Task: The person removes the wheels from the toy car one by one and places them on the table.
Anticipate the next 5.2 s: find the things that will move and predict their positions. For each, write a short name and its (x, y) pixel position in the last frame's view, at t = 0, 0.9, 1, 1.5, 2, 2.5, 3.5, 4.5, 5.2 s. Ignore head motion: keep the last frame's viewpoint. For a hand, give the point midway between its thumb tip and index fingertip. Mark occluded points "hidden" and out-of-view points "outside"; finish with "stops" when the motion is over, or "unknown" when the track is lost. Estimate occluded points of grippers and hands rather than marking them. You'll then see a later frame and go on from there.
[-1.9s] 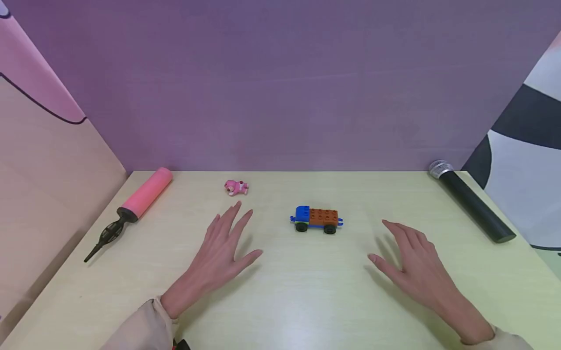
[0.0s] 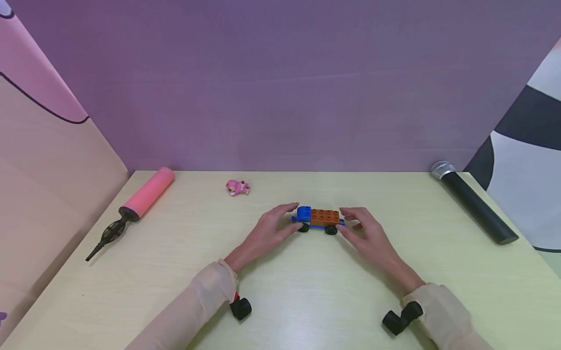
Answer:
blue and orange toy car: (317, 218) (318, 218) (318, 218) (319, 216) (320, 220) (312, 231) (310, 227) (319, 240) (319, 241)
black toy wheel: (330, 230) (330, 231) (330, 231) (331, 229) (334, 233) (328, 242) hidden (330, 226) (330, 225)
black toy wheel: (303, 228) (302, 229) (302, 229) (303, 225) (305, 232) hidden hidden (330, 256) (331, 258)
black toy wheel: hidden hidden hidden hidden (305, 208) (295, 221) (289, 229) (306, 257) (306, 258)
left hand: (310, 213) (312, 212) (311, 213) (311, 210) (312, 216) (323, 218) (320, 213) (330, 226) (331, 225)
right hand: (347, 217) (342, 216) (342, 216) (345, 216) (348, 217) (339, 229) (338, 220) stops

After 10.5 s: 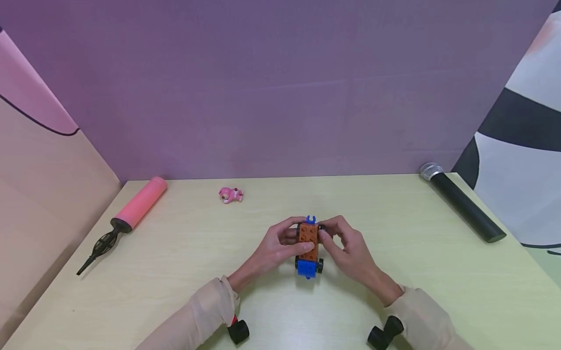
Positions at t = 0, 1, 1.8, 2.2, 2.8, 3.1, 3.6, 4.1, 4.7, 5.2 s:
blue and orange toy car: (308, 248) (302, 243) (302, 243) (302, 244) (302, 244) (302, 244) (301, 242) (301, 242) (301, 238) (297, 236)
black toy wheel: (322, 228) (335, 220) (338, 213) stops
black toy wheel: (320, 265) (314, 260) (314, 259) (314, 260) (313, 260) (314, 260) (313, 258) (313, 258) (313, 255) (310, 252)
black toy wheel: (296, 263) (291, 259) (291, 258) (290, 259) (291, 259) (290, 259) (291, 259) (291, 257) (290, 254) (287, 253)
left hand: (321, 229) (314, 225) (314, 226) (314, 226) (314, 226) (314, 226) (314, 226) (314, 225) (312, 221) (308, 218)
right hand: (329, 228) (339, 219) (342, 213) (342, 211) (340, 211) (340, 211) (342, 207) (344, 212) (321, 241) (319, 243)

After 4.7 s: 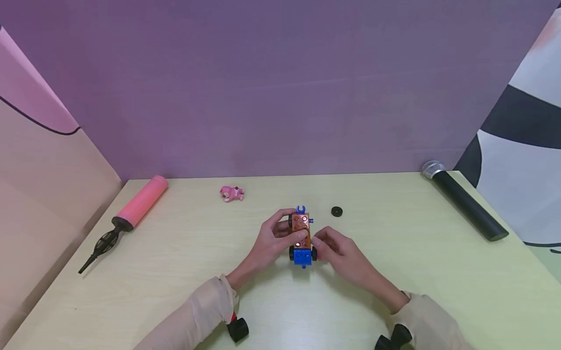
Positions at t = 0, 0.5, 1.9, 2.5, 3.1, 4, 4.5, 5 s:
blue and orange toy car: (302, 237) (298, 235) (298, 226) (301, 229) (303, 232) (298, 230) stops
black toy wheel: (314, 254) (311, 252) (312, 241) (314, 242) (317, 248) (314, 247) (321, 243) (326, 239)

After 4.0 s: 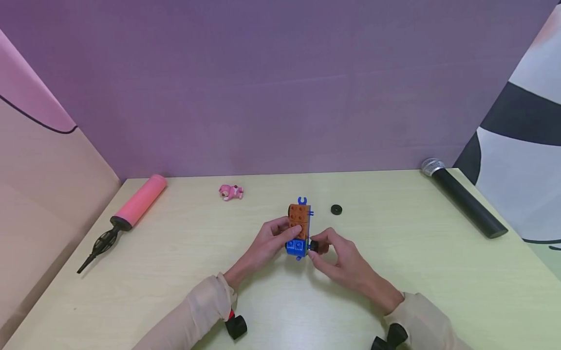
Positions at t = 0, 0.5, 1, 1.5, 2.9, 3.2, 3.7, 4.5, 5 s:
black toy wheel: (314, 246) (321, 241) (326, 238) (335, 229) (355, 210) stops
right hand: (321, 246) (327, 239) (331, 235) (339, 228) (359, 209) stops

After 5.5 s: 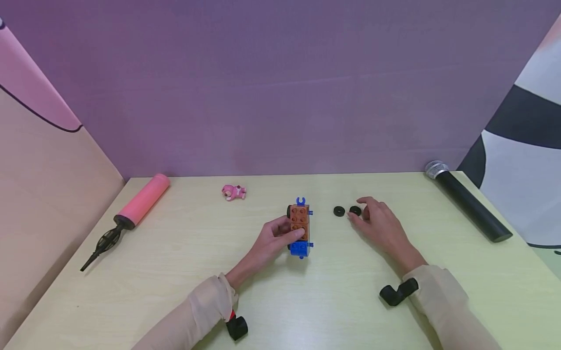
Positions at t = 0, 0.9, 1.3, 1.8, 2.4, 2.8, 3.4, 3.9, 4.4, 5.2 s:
blue and orange toy car: (300, 228) (300, 229) (305, 231) (312, 234) (307, 244) (306, 244) (306, 243) (305, 244) stops
right hand: (362, 206) (321, 246) (328, 242) (336, 228) (325, 222) (326, 217) (327, 220) (327, 223) (329, 226) (329, 228)

